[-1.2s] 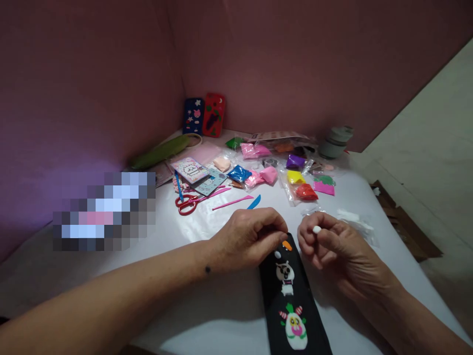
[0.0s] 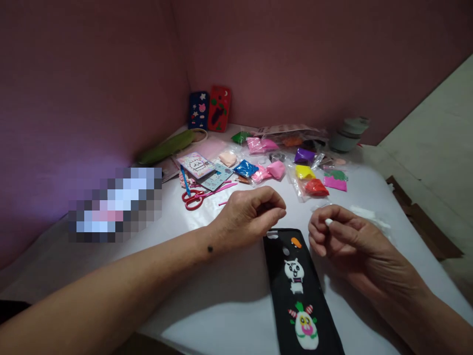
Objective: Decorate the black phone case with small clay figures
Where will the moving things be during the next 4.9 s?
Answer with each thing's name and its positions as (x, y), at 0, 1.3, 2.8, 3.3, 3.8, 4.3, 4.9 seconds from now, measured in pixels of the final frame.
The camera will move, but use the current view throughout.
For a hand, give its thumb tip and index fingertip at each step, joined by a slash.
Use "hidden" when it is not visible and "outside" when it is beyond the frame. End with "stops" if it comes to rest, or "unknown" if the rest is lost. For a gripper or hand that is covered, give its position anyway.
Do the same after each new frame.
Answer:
small piece of white clay: (328, 222) (327, 222) (317, 225) (314, 228) (309, 226) (329, 216) (325, 216)
left hand: (282, 213)/(283, 217) (279, 219)/(281, 222) (272, 214)/(266, 217) (267, 216)/(260, 221) (264, 225)/(260, 228) (259, 229)/(285, 220) (246, 243)/(269, 240)
right hand: (326, 221)/(323, 220) (326, 219)/(317, 214) (316, 232)/(312, 217) (314, 224)/(307, 222) (307, 221)/(298, 220) (327, 210)/(315, 212) (325, 209)/(316, 215)

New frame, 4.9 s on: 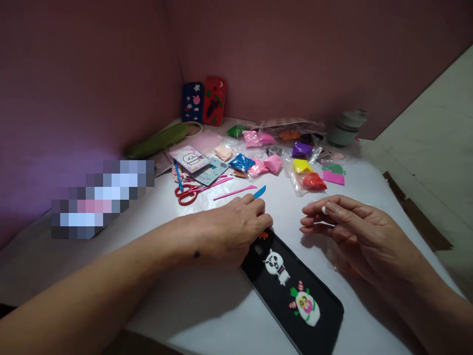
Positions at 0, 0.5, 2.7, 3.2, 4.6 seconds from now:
black phone case with clay figures: (290, 285) (282, 288) (276, 241) (289, 239) (288, 239)
small piece of white clay: (324, 209) (324, 210) hidden (327, 241) (331, 233)
left hand: (242, 239)/(266, 235) (236, 243)/(269, 240) (245, 254)/(262, 235) (253, 242)/(273, 222) (256, 213)/(266, 216)
right hand: (323, 202)/(314, 208) (324, 204)/(316, 210) (312, 252)/(306, 258) (324, 238)/(315, 235) (326, 229)/(325, 228)

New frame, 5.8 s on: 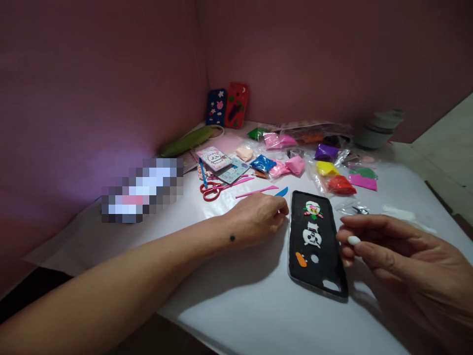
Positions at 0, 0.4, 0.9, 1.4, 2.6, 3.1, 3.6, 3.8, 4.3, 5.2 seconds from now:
small piece of white clay: (353, 240) (358, 243) (349, 238) (341, 234) (328, 244) (333, 243) (332, 246) (331, 247) (331, 241) (332, 245)
left hand: (278, 215)/(286, 218) (278, 215)/(285, 218) (278, 216)/(285, 218) (275, 213)/(281, 216) (272, 212)/(278, 215) stops
right hand: (351, 239)/(347, 223) (350, 235)/(347, 232) unknown

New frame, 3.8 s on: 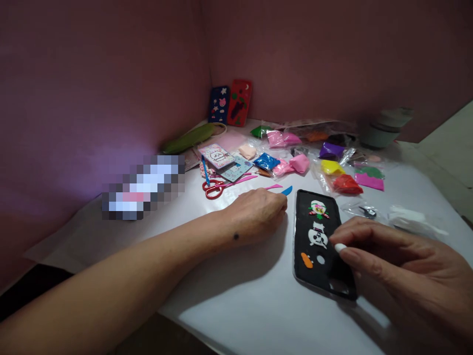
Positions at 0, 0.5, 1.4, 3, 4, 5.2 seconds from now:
right hand: (339, 245)/(334, 249) (339, 250)/(329, 234) (338, 246)/(335, 245) (337, 249)/(327, 241) unknown

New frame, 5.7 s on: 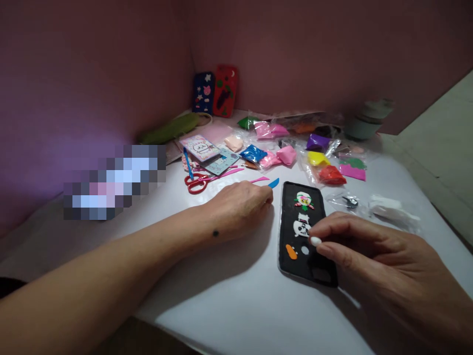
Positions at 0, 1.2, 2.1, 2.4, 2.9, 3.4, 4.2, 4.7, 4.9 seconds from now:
small piece of white clay: (316, 241) (316, 246) (318, 242) (320, 242) (320, 240) (318, 250) stops
right hand: (315, 240)/(310, 241) (313, 248)/(308, 246) (317, 239)/(302, 231) (319, 238)/(309, 241) (315, 243)/(311, 236) (313, 248)/(309, 247) (314, 245)/(312, 244) stops

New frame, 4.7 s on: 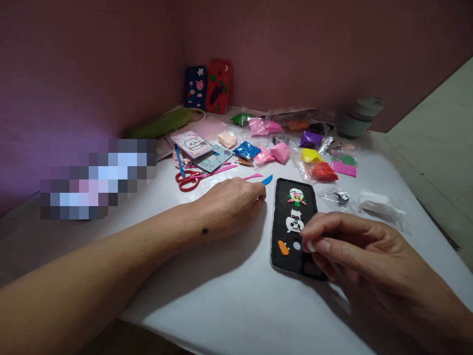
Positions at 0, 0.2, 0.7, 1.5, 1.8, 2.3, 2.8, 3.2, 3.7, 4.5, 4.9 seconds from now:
small piece of white clay: (310, 247) (309, 244) (309, 247) (309, 247) (309, 247) (308, 244) (306, 235) (308, 229) (305, 233) stops
left hand: (256, 200)/(261, 203) (256, 201)/(261, 203) (256, 200)/(261, 203) (256, 200)/(261, 204) (255, 201)/(260, 203) (256, 200)/(261, 203) (272, 190)/(275, 194) (303, 228)/(302, 231) (303, 231)/(301, 238) (297, 232)/(296, 243) (300, 231)/(305, 237)
right hand: (307, 239)/(304, 236) (308, 237)/(302, 238) (306, 240)/(303, 243) (305, 241)/(306, 244) (307, 241)/(306, 243) (308, 239)/(304, 238) (307, 233)/(304, 225) (309, 228)/(307, 228) (304, 231)/(304, 231) (304, 231)/(305, 239) (309, 231)/(311, 238)

